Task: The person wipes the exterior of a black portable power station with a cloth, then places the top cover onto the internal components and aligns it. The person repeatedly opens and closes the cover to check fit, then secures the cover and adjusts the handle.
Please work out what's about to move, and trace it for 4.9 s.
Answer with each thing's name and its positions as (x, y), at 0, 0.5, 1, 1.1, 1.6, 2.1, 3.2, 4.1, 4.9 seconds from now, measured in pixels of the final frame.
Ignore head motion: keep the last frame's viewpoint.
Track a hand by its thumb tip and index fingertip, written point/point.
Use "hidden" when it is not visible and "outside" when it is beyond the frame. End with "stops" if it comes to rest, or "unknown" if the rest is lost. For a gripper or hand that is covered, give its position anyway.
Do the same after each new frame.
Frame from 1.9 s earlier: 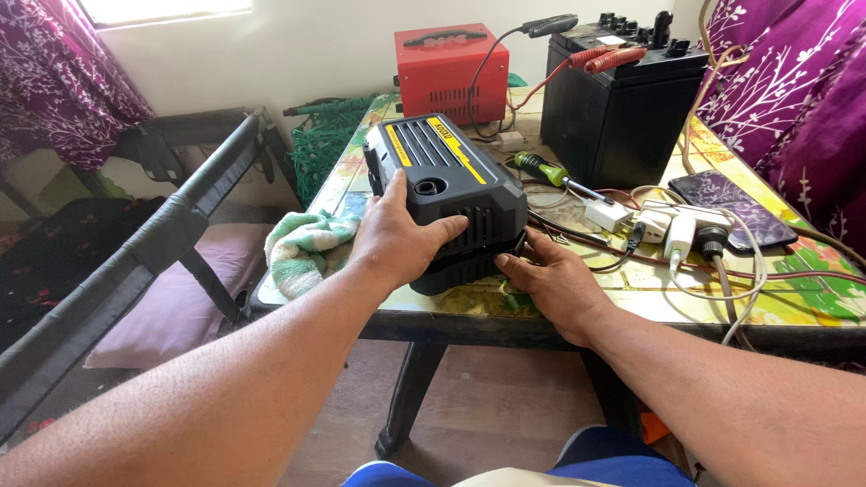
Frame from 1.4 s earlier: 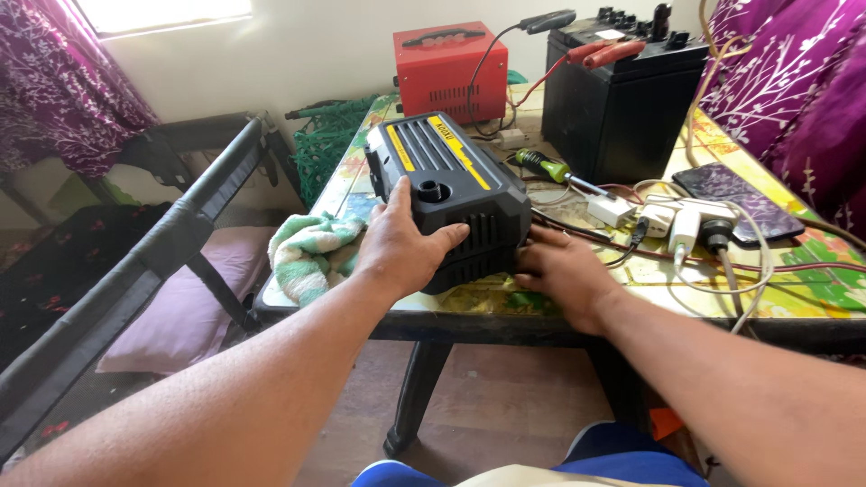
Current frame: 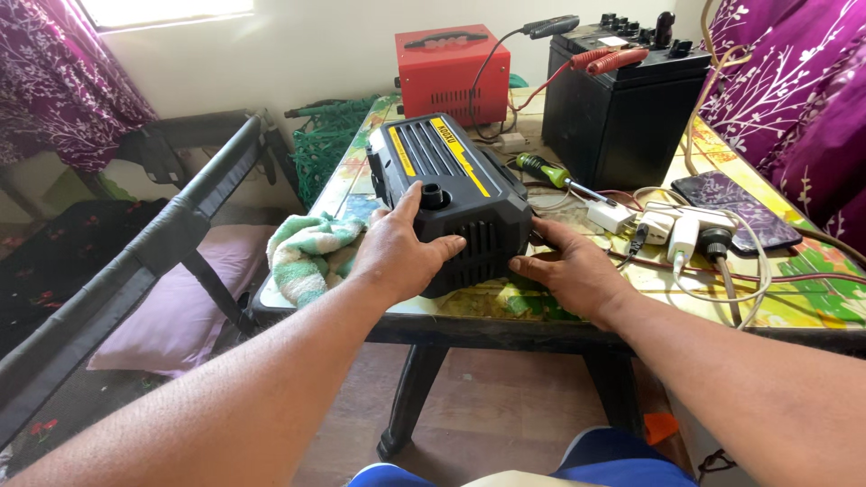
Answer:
black power station base with internal components: (468, 266) (469, 268) (467, 266) (466, 265) (462, 266) (458, 273) (456, 259) (444, 259) (440, 253)
black power cord: (537, 241) (537, 241) hidden hidden hidden hidden (540, 203) (541, 196) (526, 213)
left hand: (460, 244)/(411, 181) (461, 247)/(415, 183) (462, 249)/(410, 179) (463, 251)/(410, 180) (428, 194)/(397, 198) (423, 190)/(424, 214) (417, 191)/(389, 217) (401, 190)/(383, 209) (417, 189)/(375, 206)
right hand: (511, 262)/(517, 219) (537, 189)/(513, 212) (514, 177)/(502, 195) (506, 182)/(496, 197) (507, 184)/(495, 206) (500, 184)/(488, 209) (523, 230)/(512, 237) (528, 218)/(518, 225) (491, 246)/(511, 212)

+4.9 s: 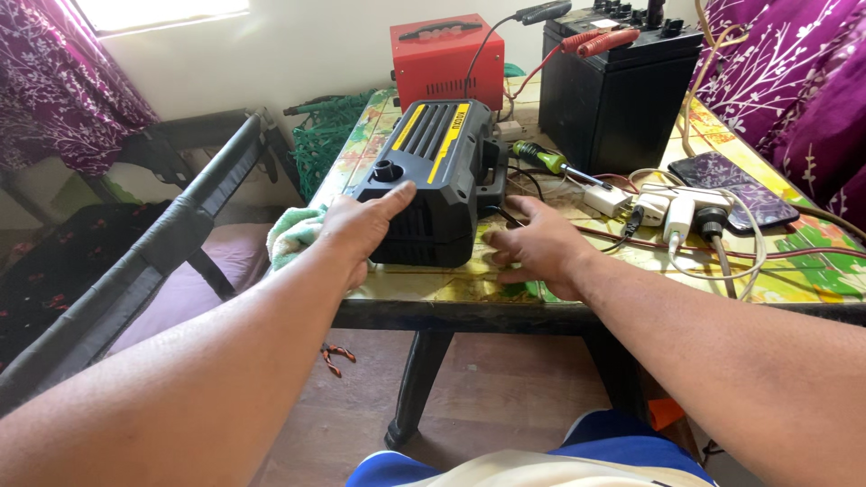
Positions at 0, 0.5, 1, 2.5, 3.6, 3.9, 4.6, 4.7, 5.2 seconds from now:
black top cover with yellow stripes: (436, 156) (428, 162) (422, 163) (486, 147) (492, 138) (495, 139) (489, 128) (490, 124) (500, 131)
black power station base with internal components: (430, 243) (413, 253) (413, 253) (413, 253) (465, 226) stops
black power cord: (511, 214) (511, 214) (511, 214) (491, 277) hidden hidden (460, 173) (452, 167) (423, 182)
left hand: (410, 183)/(371, 202) (393, 176)/(382, 180) (366, 186)/(356, 189) (459, 179)/(443, 194) (424, 242)/(405, 220) (443, 249)/(429, 221) (483, 175)/(475, 161) (472, 170)/(468, 162) (417, 183)/(421, 185)
right hand: (485, 237)/(505, 204) (461, 234)/(471, 230) (454, 211)/(463, 226) (537, 154)/(503, 189) (567, 99)/(510, 127) (584, 94)/(530, 118) (584, 93)/(525, 111) (578, 86)/(529, 111) (596, 81)/(556, 106)

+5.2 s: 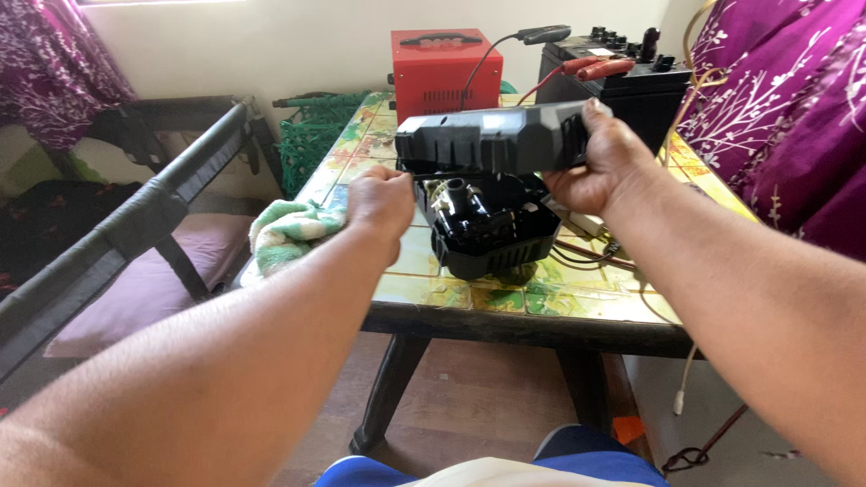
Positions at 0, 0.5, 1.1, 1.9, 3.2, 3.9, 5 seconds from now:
black top cover with yellow stripes: (495, 135) (484, 143) (484, 149) (471, 146) (461, 156) (465, 162) (464, 164)
black power station base with internal components: (487, 221) (487, 221) (487, 221) (487, 221) (487, 221) (487, 221) (474, 253)
black power cord: (424, 177) (414, 184) (419, 197) (420, 196) (412, 204) (413, 203) hidden
left hand: (409, 179)/(413, 182) (388, 202)/(387, 207) (398, 220)/(389, 226) (401, 242)/(393, 231) (409, 240)/(399, 218) (374, 266)/(403, 232) (443, 161)/(451, 185)
right hand: (592, 96)/(552, 116) (579, 136)/(547, 157) (580, 146)/(556, 169) (538, 140)/(527, 162) (516, 177)/(512, 198) (516, 185)/(523, 213) (550, 179)/(519, 202)

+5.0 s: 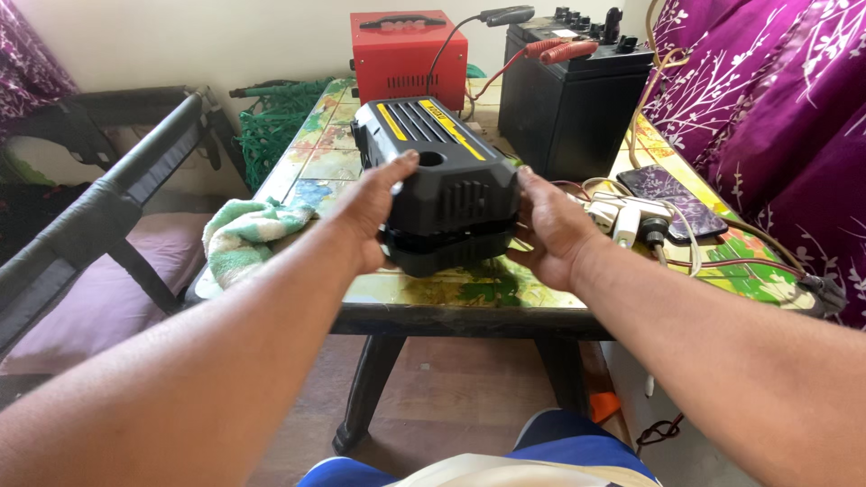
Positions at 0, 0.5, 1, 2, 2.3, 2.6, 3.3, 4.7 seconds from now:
black top cover with yellow stripes: (436, 154) (412, 154) (411, 154) (402, 157) (400, 157) (401, 157) (407, 149) (388, 146)
black power station base with internal components: (442, 249) (408, 252) (406, 252) (405, 257) (405, 256) (408, 254) (411, 236) (411, 236)
left hand: (414, 152)/(424, 176) (375, 157)/(370, 170) (374, 164)/(376, 177) (337, 174)/(352, 196) (338, 177)/(353, 197) (339, 179)/(350, 198) (342, 145)/(359, 174) (331, 144)/(347, 171)
right hand: (524, 167)/(494, 192) (477, 238)/(458, 213) (465, 173)/(450, 197) (447, 174)/(439, 202) (446, 170)/(438, 192) (442, 175)/(432, 197) (465, 149)/(453, 165) (445, 180)/(434, 160)

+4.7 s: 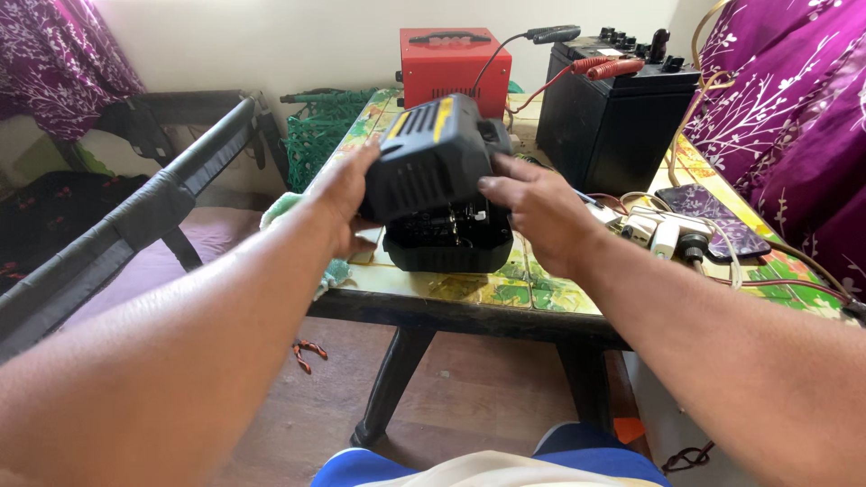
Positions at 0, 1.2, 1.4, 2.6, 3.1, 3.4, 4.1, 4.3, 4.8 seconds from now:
black top cover with yellow stripes: (433, 152) (420, 153) (433, 153) (443, 158) (446, 162) (447, 162) (442, 164) (451, 161) (452, 163)
black power station base with internal components: (449, 237) (448, 231) (449, 245) (449, 249) (446, 251) (445, 248) (434, 253) (443, 251) (441, 247)
left hand: (380, 147)/(391, 174) (370, 150)/(384, 167) (379, 157)/(383, 172) (390, 160)/(390, 170) (398, 159)/(418, 188) (399, 164)/(411, 197) (381, 160)/(370, 183) (393, 163)/(371, 186) (368, 147)/(361, 174)
right hand: (487, 186)/(476, 167) (488, 206)/(491, 227) (494, 204)/(492, 223) (508, 211)/(496, 217) (520, 150)/(485, 198) (483, 167)/(474, 191) (503, 178)/(485, 215) (511, 181)/(482, 216) (505, 196)/(479, 205)

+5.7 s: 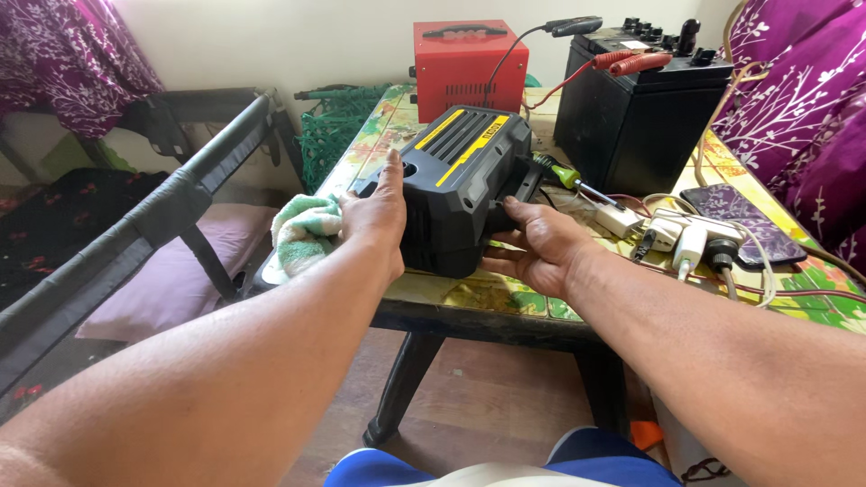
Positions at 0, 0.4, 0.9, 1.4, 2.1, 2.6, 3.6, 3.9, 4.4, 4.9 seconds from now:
black top cover with yellow stripes: (453, 165) (449, 167) (451, 168) (452, 163) (454, 161) (456, 157) (463, 152) (464, 151) (465, 159) (468, 157)
black power station base with internal components: (449, 250) (455, 253) (466, 250) (450, 244) (454, 236) (455, 234) (495, 222) (507, 210) (506, 220) (506, 221)
left hand: (399, 149)/(339, 190) (417, 163)/(337, 193) (437, 185)/(345, 228) (407, 164)/(334, 205) (389, 157)/(382, 191) (394, 162)/(383, 196) (490, 232)/(476, 218) (483, 203)/(473, 190) (492, 233)/(480, 220) (497, 238)/(483, 225)
right hand: (506, 199)/(488, 209) (520, 208)/(494, 212) (508, 202)/(505, 209) (495, 208)/(488, 215) (515, 185)/(509, 198) (527, 181)/(528, 192) (520, 214)/(505, 215) (502, 217)/(492, 215) (503, 219)/(489, 221) (509, 223)/(494, 228)

